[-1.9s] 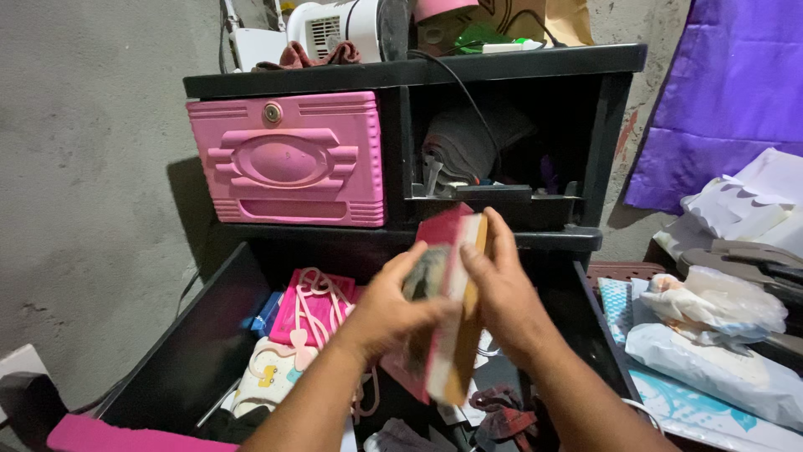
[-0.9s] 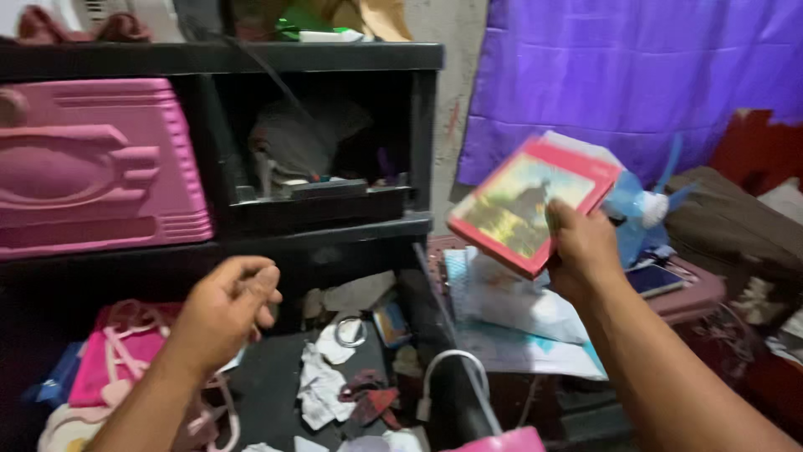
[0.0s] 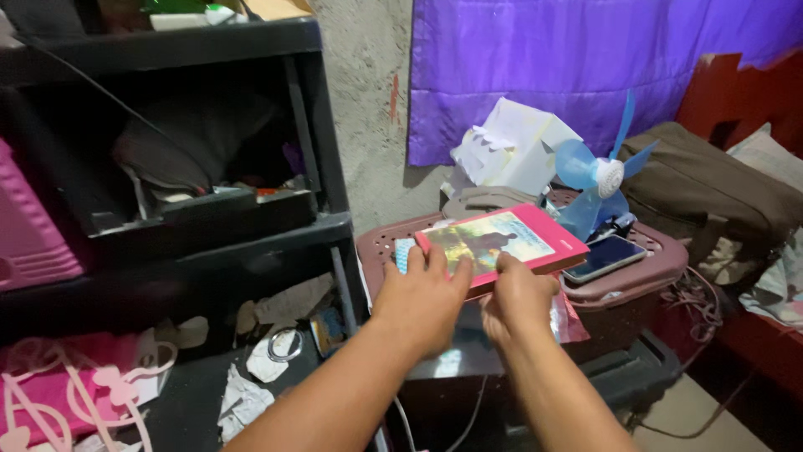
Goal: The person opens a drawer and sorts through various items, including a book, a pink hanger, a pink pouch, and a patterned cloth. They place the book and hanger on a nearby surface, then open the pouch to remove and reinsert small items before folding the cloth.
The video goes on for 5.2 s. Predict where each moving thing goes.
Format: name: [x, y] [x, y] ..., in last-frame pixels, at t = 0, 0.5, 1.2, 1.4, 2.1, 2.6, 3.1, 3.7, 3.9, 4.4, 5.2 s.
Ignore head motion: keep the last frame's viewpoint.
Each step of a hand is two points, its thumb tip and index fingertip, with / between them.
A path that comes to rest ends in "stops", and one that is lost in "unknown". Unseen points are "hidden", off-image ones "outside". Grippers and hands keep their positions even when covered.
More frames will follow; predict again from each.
red-covered book: [499, 245] [481, 273] [483, 255] [477, 259] [435, 287] stops
small pink plastic hanger: [25, 408] [25, 408] [25, 408] [25, 408] [25, 408] [25, 408] [98, 415] [104, 420] [105, 412] [54, 414] outside
small pink plastic hanger: [94, 389] [94, 389] [94, 389] [94, 389] [94, 389] [94, 389] [155, 389] [168, 387] [173, 381] [135, 386] [118, 437]
bright pink plastic pouch box: [63, 383] [63, 383] [63, 383] [63, 383] [63, 383] [63, 383] [100, 361] [112, 389] [75, 402] [89, 410] [104, 413]
left hand: [436, 322]/[458, 261] [435, 278]/[449, 257] [421, 307]/[444, 253] [432, 292]/[441, 260] [138, 354]/[135, 329] outside [47, 387]/[5, 361] [73, 393]/[91, 387] [75, 393]/[93, 396] [57, 348]/[31, 358] [77, 451]/outside
right hand: [500, 255]/[519, 249] [499, 322]/[510, 260] [499, 273]/[506, 262] [492, 283]/[497, 261] [347, 244]/[353, 200] [103, 391]/[96, 303] [85, 426]/[94, 335] [91, 408]/[117, 332] [94, 398]/[114, 341] [108, 391]/[135, 330] [129, 394]/[159, 334]

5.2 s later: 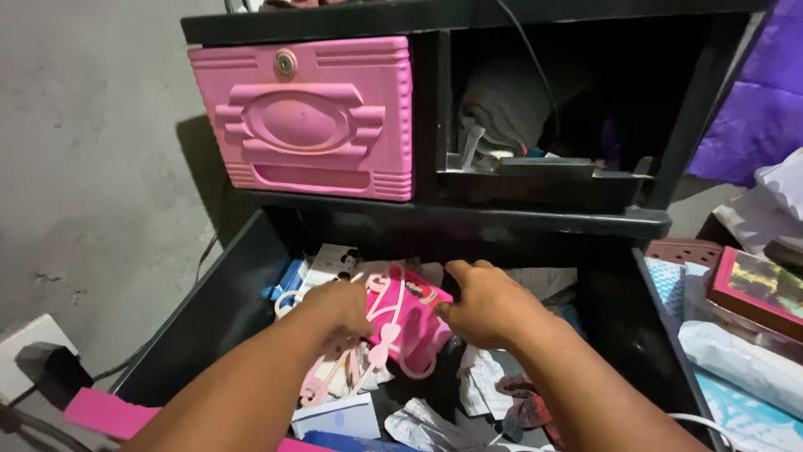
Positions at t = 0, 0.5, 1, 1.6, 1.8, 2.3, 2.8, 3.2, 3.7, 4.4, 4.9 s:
small pink plastic hanger: [345, 345] [405, 269] [429, 259] [530, 217] [550, 259] [461, 231] [403, 171] [405, 170] [432, 190] [468, 225] [473, 213]
small pink plastic hanger: [383, 336] [424, 255] [498, 262] [513, 266] [511, 248] [523, 269] [534, 231] [536, 225] [525, 238] [551, 216] [559, 214]
bright pink plastic pouch box: [408, 316] [416, 335] stops
left hand: [367, 336]/[353, 332] [423, 292]/[433, 259] [455, 216]/[474, 228] [412, 198]/[489, 218] [521, 363]/[506, 247] [457, 237]/[481, 242] [391, 198]/[418, 190] [397, 198]/[421, 190] [424, 222]/[442, 210] [468, 268]/[463, 266] [468, 250]/[473, 268]
right hand: [438, 309]/[452, 267] [450, 231]/[457, 206] [510, 218]/[503, 219] [555, 220]/[554, 225] [560, 223]/[560, 225] [559, 229]/[558, 231] [569, 203]/[566, 202] [571, 204]/[584, 187] [546, 226]/[572, 188] [564, 201]/[574, 175] [527, 225]/[555, 182]

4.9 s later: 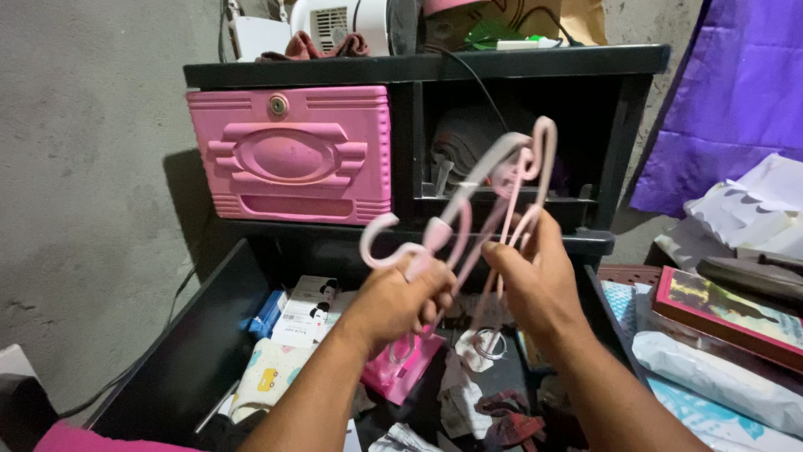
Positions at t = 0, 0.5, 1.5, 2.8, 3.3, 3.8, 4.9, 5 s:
small pink plastic hanger: [445, 239] [399, 236] [426, 254] [467, 299] [699, 164] [730, 265] [741, 276] [741, 276]
small pink plastic hanger: [517, 239] [432, 286] [443, 317] [480, 304] [709, 172] [742, 271] [749, 281] [749, 281]
left hand: [442, 271]/[446, 287] [352, 216]/[413, 252] [425, 265]/[438, 295] [441, 301]/[426, 260] [418, 257]/[391, 224] [430, 266]/[402, 238] [433, 275]/[408, 245] [425, 278]/[402, 252]
right hand: [492, 245]/[512, 211] [455, 330]/[432, 243] [477, 260]/[473, 263] [498, 261]/[495, 253] outside outside [688, 219]/[779, 183] [586, 235]/[612, 199]

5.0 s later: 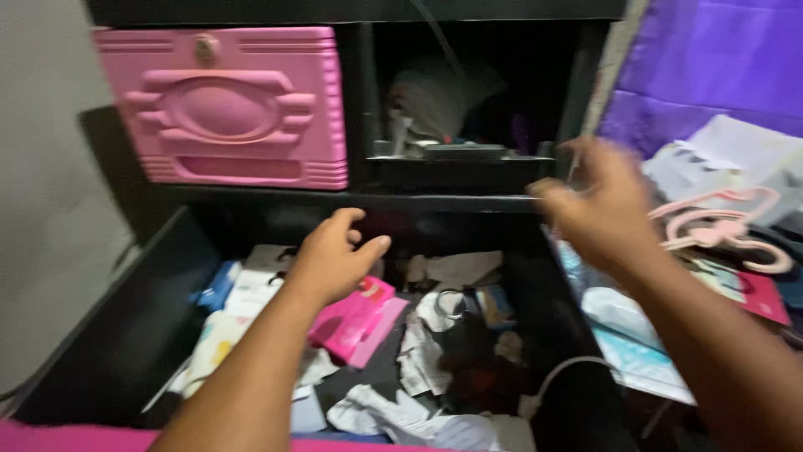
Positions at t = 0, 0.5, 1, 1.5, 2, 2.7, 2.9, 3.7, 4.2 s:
bright pink plastic pouch box: [358, 320] [350, 321] [383, 350] [462, 370] [329, 270] [335, 291] [341, 290] [356, 293] [351, 303]
small blue and orange packet: [494, 305] hidden hidden hidden hidden hidden hidden [450, 221] [443, 238]
left hand: [379, 246]/[356, 220] [338, 326]/[310, 289] [371, 348]/[341, 315] [422, 350]/[412, 342] [316, 241]/[303, 236] [326, 258]/[309, 256] [329, 258]/[314, 256] [303, 276]/[314, 267] [302, 277]/[310, 274]
right hand: [542, 195]/[570, 155] [420, 279]/[444, 254] [432, 291]/[450, 268] [432, 304]/[448, 289] [454, 302]/[468, 286] [462, 328]/[475, 295] [453, 354]/[456, 335] [461, 215]/[463, 204] [452, 236]/[451, 220]

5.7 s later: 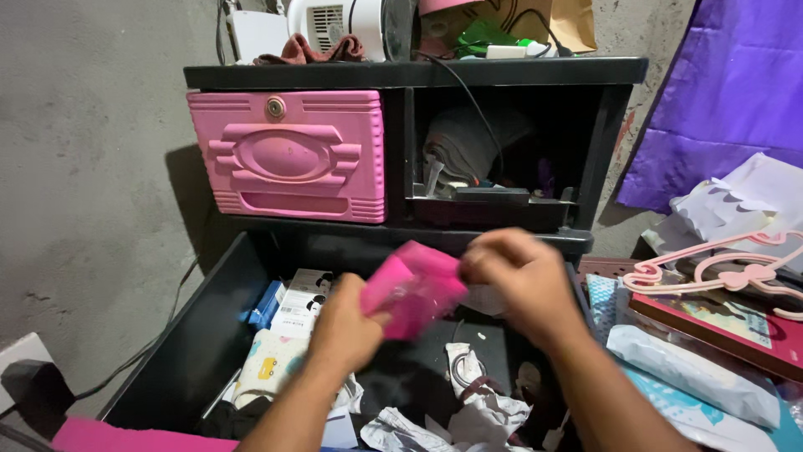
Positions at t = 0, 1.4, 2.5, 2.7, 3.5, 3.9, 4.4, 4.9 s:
bright pink plastic pouch box: [414, 291] [371, 262] [387, 269] [390, 269] [408, 281] [408, 291] [415, 307] [424, 308]
red and gray patterned cloth: [483, 392] [432, 364] [431, 360] [437, 363] [493, 250] [413, 239] [438, 252] [430, 261]
crumpled white paper: [489, 418] [459, 396] [473, 302] [461, 346] [556, 217] [454, 241] [411, 275] [461, 252]
left hand: [388, 315]/[366, 293] [361, 295]/[342, 285] [371, 301]/[345, 284] [371, 302]/[345, 284] [383, 312]/[361, 293] [395, 310]/[378, 288] [393, 323]/[400, 301] [405, 334]/[398, 308]
right hand: [475, 263]/[471, 257] [472, 412]/[458, 389] [484, 288]/[486, 295] [468, 354]/[479, 345] [529, 235]/[525, 224] [465, 266]/[451, 240] [429, 285]/[424, 253] [474, 262]/[480, 227]

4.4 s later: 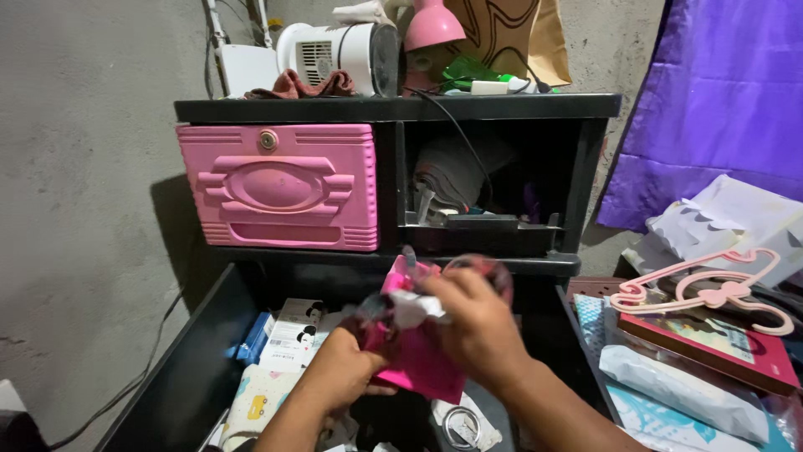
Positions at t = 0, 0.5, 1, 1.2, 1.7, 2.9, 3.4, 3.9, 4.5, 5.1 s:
bright pink plastic pouch box: [417, 339] [426, 340] [427, 333] [418, 333] [427, 335] [382, 309] [387, 315] [378, 305] [402, 312] [420, 329]
red and gray patterned cloth: [445, 286] [436, 295] [439, 288] [436, 305] [448, 303] [461, 414] stops
crumpled white paper: [418, 309] [465, 284] [473, 274] [469, 280] [483, 268] [469, 302] [463, 282] [507, 304] [477, 303] [454, 294]
left hand: [396, 356]/[401, 333] [408, 368]/[400, 341] [410, 373]/[401, 335] [412, 370]/[402, 332] [412, 375]/[406, 343] [358, 339]/[351, 314] [357, 342]/[353, 318] [353, 334]/[346, 314] [373, 335]/[368, 313] [391, 352]/[388, 333]
right hand: [432, 316]/[426, 285] [475, 292]/[479, 257] [470, 296]/[474, 289] [459, 300]/[449, 294] [485, 301]/[476, 278] [466, 338]/[469, 312] [481, 280]/[480, 307] [494, 281]/[509, 293] [479, 293]/[481, 270] [461, 300]/[454, 291]

